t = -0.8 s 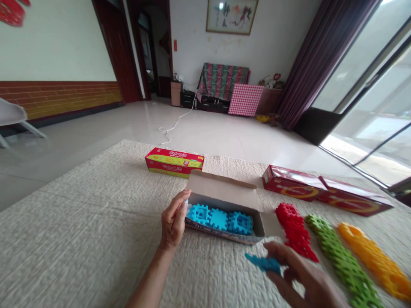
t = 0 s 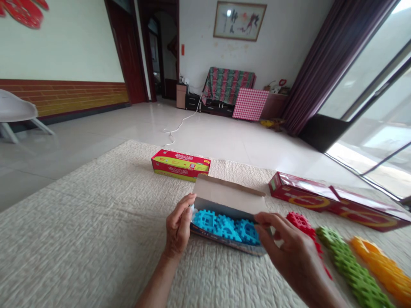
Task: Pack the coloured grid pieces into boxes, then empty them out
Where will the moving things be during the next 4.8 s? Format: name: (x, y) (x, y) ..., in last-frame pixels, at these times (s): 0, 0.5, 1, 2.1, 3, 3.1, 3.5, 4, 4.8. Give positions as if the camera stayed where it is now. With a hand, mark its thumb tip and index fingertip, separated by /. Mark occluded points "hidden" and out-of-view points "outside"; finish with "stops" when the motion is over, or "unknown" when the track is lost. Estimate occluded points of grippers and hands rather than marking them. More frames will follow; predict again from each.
blue battery box: (228, 221) (229, 221) (231, 218) (236, 226) (239, 225) (239, 225) (237, 224) stops
left hand: (187, 209)/(194, 199) (163, 200)/(166, 193) (183, 200)/(182, 193) (195, 207)/(189, 194) (192, 207)/(193, 195) (192, 207)/(193, 195) (193, 207)/(191, 195) (193, 208)/(191, 196) (194, 215)/(196, 196)
right hand: (263, 226)/(259, 220) (283, 247)/(280, 233) (274, 244)/(266, 234) (281, 244)/(274, 230) (271, 236)/(268, 223) (270, 236)/(268, 224) (265, 240)/(267, 225) (267, 239)/(267, 226) (270, 240)/(266, 230)

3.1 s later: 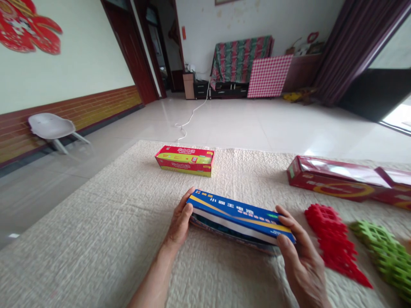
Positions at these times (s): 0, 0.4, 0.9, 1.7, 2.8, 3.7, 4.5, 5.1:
blue battery box: (239, 221) (238, 220) (237, 220) (237, 223) (237, 232) (238, 228) (261, 189) (252, 177)
left hand: (189, 202)/(194, 190) (191, 203)/(192, 190) (192, 204)/(193, 190) (193, 210)/(196, 190) (193, 211)/(195, 191) (197, 209)/(194, 195) (242, 190)/(248, 177) (241, 177)/(248, 167)
right hand: (278, 234)/(277, 219) (272, 238)/(276, 220) (274, 237)/(276, 222) (279, 238)/(276, 226) (284, 235)/(285, 223) (287, 235)/(284, 222) (303, 231)/(291, 220) (265, 221)/(264, 200)

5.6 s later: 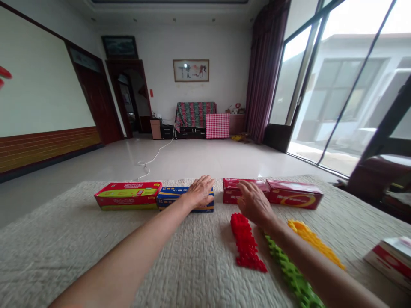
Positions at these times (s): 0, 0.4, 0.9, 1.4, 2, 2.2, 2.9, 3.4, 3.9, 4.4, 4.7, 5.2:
dark red battery box: (245, 191) (245, 193) (248, 188) (214, 261) (205, 266) (204, 267) (201, 269) stops
left hand: (210, 198)/(215, 187) (235, 200)/(235, 184) (238, 193)/(238, 178) (200, 274)/(201, 235) (174, 268)/(169, 237) (171, 269)/(168, 236) (165, 283)/(168, 234) (165, 286)/(168, 234) (165, 283)/(167, 233) (165, 281)/(166, 234) (162, 281)/(165, 235) (169, 274)/(167, 233)
right hand: (241, 202)/(233, 188) (253, 198)/(245, 183) (254, 192)/(250, 177) (249, 274)/(227, 245) (236, 276)/(239, 246) (235, 275)/(240, 241) (236, 282)/(235, 231) (237, 282)/(231, 232) (235, 283)/(224, 239) (233, 273)/(228, 240) (232, 274)/(231, 240) (230, 275)/(228, 243)

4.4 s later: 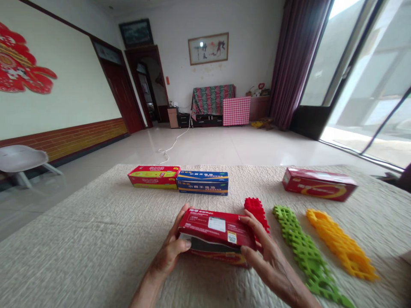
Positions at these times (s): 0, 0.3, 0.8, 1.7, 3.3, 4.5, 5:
left hand: (186, 241)/(186, 207) (184, 240)/(185, 208) (189, 236)/(187, 207) (189, 231)/(182, 204) (191, 235)/(186, 207) (191, 240)/(190, 213) (193, 239)/(192, 212)
right hand: (244, 243)/(241, 218) (243, 243)/(243, 218) (241, 244)/(240, 220) (237, 245)/(239, 220) (265, 235)/(253, 226) (236, 254)/(243, 213) (229, 247)/(239, 214)

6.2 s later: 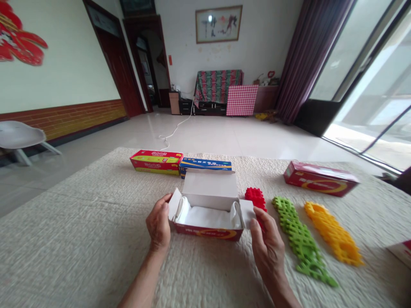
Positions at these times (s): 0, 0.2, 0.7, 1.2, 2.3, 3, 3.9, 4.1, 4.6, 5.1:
dark red battery box: (207, 213) (208, 213) (207, 211) (212, 206) (211, 203) (212, 204) (214, 206) (214, 208) (216, 208) (211, 205)
left hand: (165, 204)/(170, 196) (163, 203)/(165, 196) (169, 204)/(175, 201) (193, 214)/(185, 194) (194, 218)/(178, 196) (196, 220)/(183, 197) (199, 223)/(187, 196) (197, 223)/(186, 196) (197, 222)/(186, 197) (195, 220)/(183, 198)
right hand: (253, 220)/(253, 210) (250, 223)/(246, 216) (237, 230)/(240, 212) (239, 222)/(243, 210) (246, 234)/(243, 220) (247, 238)/(244, 218) (239, 239)/(244, 216) (240, 240)/(244, 216) (241, 239)/(245, 217) (246, 242)/(248, 217)

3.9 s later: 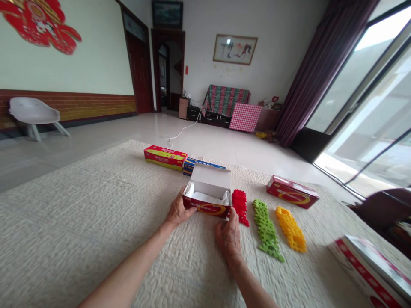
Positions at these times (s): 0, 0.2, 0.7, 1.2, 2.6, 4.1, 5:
red pointed grid pieces: (244, 222) (244, 222) (244, 222) (244, 222) (237, 239) (232, 230) (232, 230)
left hand: (194, 207)/(188, 186) (192, 207)/(187, 186) (192, 207)/(187, 187) (191, 205)/(184, 188) (191, 205)/(184, 187) (188, 200)/(187, 188) (188, 200)/(181, 184)
right hand: (222, 222)/(229, 206) (222, 223)/(229, 206) (224, 223)/(229, 208) (227, 226)/(231, 208) (244, 243)/(242, 239) (238, 212)/(236, 203) (251, 205)/(251, 205)

